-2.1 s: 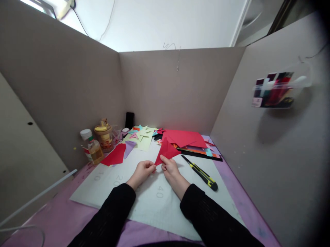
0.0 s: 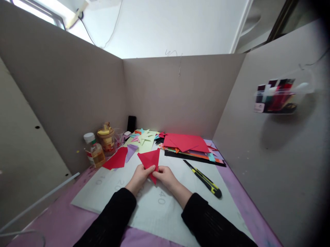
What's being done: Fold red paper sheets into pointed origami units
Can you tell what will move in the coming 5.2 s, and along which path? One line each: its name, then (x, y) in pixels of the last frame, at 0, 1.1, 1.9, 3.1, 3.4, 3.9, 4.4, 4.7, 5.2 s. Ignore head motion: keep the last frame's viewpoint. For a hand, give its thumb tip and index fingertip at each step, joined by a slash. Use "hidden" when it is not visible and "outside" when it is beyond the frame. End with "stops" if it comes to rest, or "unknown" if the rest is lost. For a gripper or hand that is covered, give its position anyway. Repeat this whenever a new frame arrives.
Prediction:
folded red origami paper: (150, 161) (151, 160) (158, 176) (159, 164) (159, 162) (159, 159) (161, 157) (162, 158) (156, 161)
left hand: (156, 166)/(156, 168) (139, 155)/(140, 153) (153, 174)/(155, 169) (152, 169)/(152, 166) (152, 169)/(151, 166) (151, 166)/(149, 167) (151, 163)/(146, 165) (149, 162)/(142, 157) (157, 169)/(151, 161)
right hand: (153, 172)/(156, 175) (162, 164)/(164, 167) (163, 165)/(161, 165) (162, 167)/(162, 165) (163, 166)/(162, 164) (162, 164)/(165, 164) (165, 159)/(171, 160) (168, 158)/(173, 159) (160, 163)/(165, 161)

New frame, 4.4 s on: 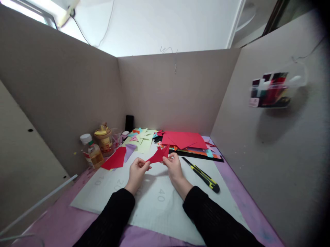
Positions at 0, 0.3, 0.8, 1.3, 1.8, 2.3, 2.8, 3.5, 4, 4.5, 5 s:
folded red origami paper: (159, 155) (160, 156) (154, 159) (154, 160) (160, 157) (159, 161) (154, 175) (149, 161) (158, 166) (155, 162) (155, 163)
left hand: (150, 161)/(144, 164) (147, 161)/(140, 156) (156, 167)/(149, 160) (156, 167)/(151, 161) (155, 168)/(149, 163) (147, 160)/(147, 158) (153, 167)/(151, 164) (148, 162)/(145, 160) (149, 165)/(146, 153) (143, 159)/(145, 159) (144, 159)/(145, 158)
right hand: (164, 157)/(170, 158) (166, 156)/(171, 157) (159, 162)/(164, 160) (159, 160)/(158, 169) (167, 154)/(164, 164) (166, 155)/(165, 166) (157, 164)/(161, 174) (158, 167)/(157, 155) (159, 163)/(162, 159) (164, 156)/(159, 160) (158, 169)/(155, 161)

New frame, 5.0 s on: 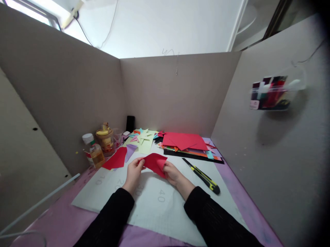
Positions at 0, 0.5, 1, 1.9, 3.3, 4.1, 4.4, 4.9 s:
folded red origami paper: (156, 163) (154, 159) (152, 167) (155, 162) (155, 170) (158, 169) (158, 171) (157, 172)
left hand: (145, 159)/(146, 159) (143, 158)/(145, 158) (150, 165)/(150, 164) (147, 163)/(146, 165) (149, 169)/(153, 167) (151, 166)/(152, 165) (154, 168)/(155, 162) (156, 170)/(157, 169)
right hand: (158, 169)/(156, 162) (158, 164)/(157, 162) (158, 172)/(156, 173) (165, 158)/(161, 160) (159, 166)/(156, 166) (161, 164)/(158, 167) (160, 166)/(157, 168) (159, 166)/(158, 168)

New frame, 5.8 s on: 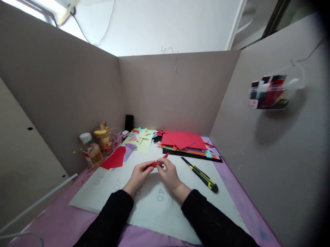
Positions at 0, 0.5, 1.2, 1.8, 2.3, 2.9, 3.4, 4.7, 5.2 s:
left hand: (153, 167)/(156, 162) (153, 166)/(155, 165) (150, 163)/(151, 164) (152, 165)/(153, 164) (151, 165)/(152, 164) (151, 166)/(152, 164) (152, 167)/(153, 166) (143, 159)/(144, 161) (145, 160)/(145, 162)
right hand: (159, 165)/(157, 163) (157, 165)/(156, 163) (160, 163)/(158, 159) (158, 163)/(156, 166) (158, 163)/(157, 165) (157, 165)/(156, 167) (157, 164)/(156, 165) (170, 155)/(169, 159) (163, 160)/(161, 156)

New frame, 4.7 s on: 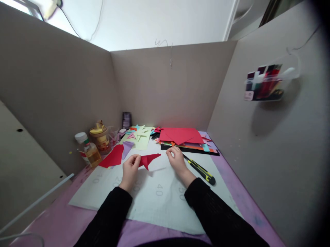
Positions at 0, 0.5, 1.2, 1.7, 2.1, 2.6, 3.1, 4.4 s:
folded red origami paper: (147, 160) (148, 162) (149, 169) (147, 172) (146, 174) stops
left hand: (140, 156)/(141, 158) (142, 157)/(143, 159) (150, 161)/(151, 165) (150, 160)/(147, 171) (152, 163)/(149, 171) (154, 163)/(151, 171) (152, 167)/(149, 173) (143, 171)/(147, 175)
right hand: (168, 151)/(166, 155) (161, 156)/(158, 153) (161, 161)/(157, 160) (161, 163)/(155, 163) (160, 165)/(153, 166) (155, 161)/(155, 165) (154, 163)/(156, 167) (156, 161)/(159, 166)

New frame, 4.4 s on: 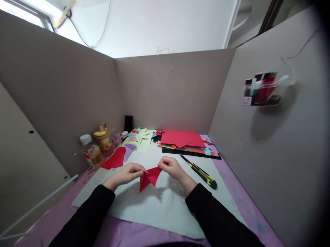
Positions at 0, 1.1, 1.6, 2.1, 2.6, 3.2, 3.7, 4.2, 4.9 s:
folded red origami paper: (150, 177) (151, 176) (152, 172) (153, 160) (157, 159) (156, 162) (161, 159) (153, 178) (152, 167)
left hand: (146, 173)/(149, 177) (149, 171)/(149, 174) (147, 168)/(149, 172) (150, 163)/(149, 169) (154, 164)/(154, 168) (152, 166)/(152, 169) (148, 164)/(148, 164) (153, 166)/(152, 171) (147, 160)/(149, 162)
right hand: (158, 164)/(160, 168) (159, 164)/(158, 166) (157, 165)/(156, 167) (158, 161)/(169, 145) (157, 163)/(164, 156) (162, 162)/(159, 155) (166, 155)/(165, 156) (154, 168)/(157, 171) (158, 161)/(159, 166)

